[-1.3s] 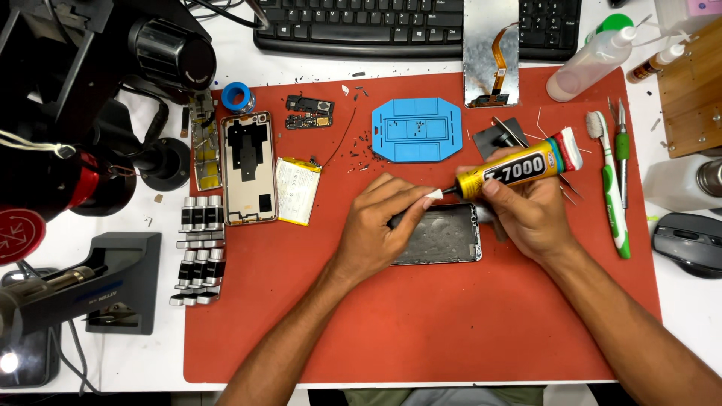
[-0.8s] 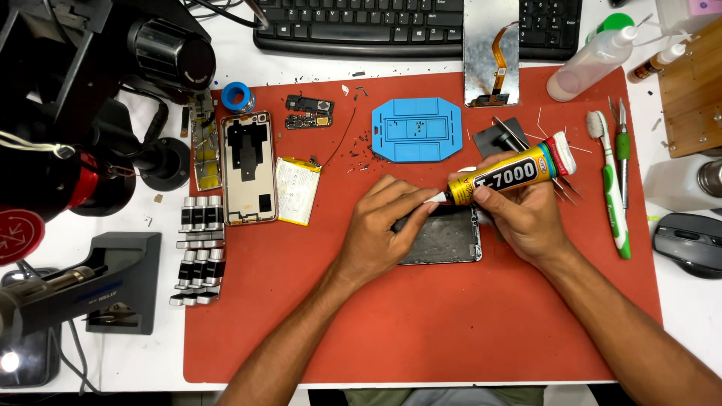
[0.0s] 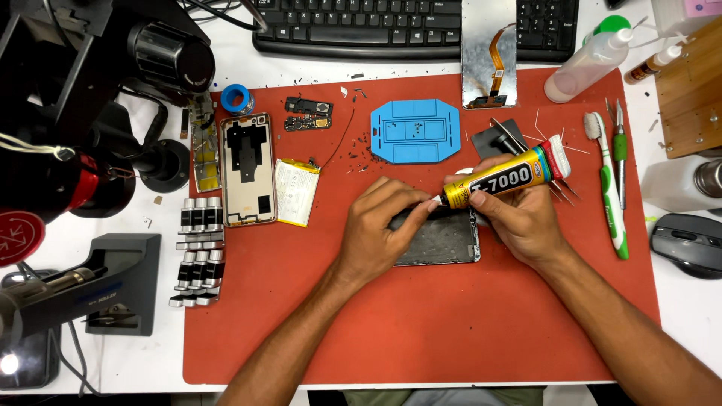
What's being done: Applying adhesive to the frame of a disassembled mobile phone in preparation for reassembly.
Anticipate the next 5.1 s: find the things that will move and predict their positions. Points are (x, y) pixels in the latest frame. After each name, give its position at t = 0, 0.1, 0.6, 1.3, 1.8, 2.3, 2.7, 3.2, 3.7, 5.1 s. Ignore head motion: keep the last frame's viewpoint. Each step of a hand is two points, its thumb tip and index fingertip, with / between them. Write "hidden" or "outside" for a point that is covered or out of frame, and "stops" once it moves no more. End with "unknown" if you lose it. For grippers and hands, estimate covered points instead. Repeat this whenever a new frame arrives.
yellow T-7000 glue tube: (503, 177) (503, 177) (502, 178) (502, 179) (500, 185) (500, 184) (498, 188) (496, 189) (495, 187) (563, 169)
small white glue cap: (434, 202) (434, 202) (429, 204) (431, 204) (428, 209) (428, 210) (431, 207) (425, 208) (424, 210) (513, 131)
left hand: (436, 203)/(433, 195) (435, 202)/(434, 198) (437, 206)/(430, 197) (435, 205)/(433, 202) (435, 210)/(439, 211) (438, 212)/(439, 203) (431, 207)/(432, 218) (432, 207)/(428, 208) (431, 208)/(424, 208) (507, 129)/(519, 123)
right hand: (467, 193)/(470, 169) (466, 194)/(470, 169) (465, 193)/(468, 170) (468, 193)/(471, 171) (467, 202)/(472, 178) (468, 202)/(471, 178) (463, 206)/(469, 184) (460, 204)/(467, 187) (457, 201)/(464, 186) (570, 190)/(578, 163)

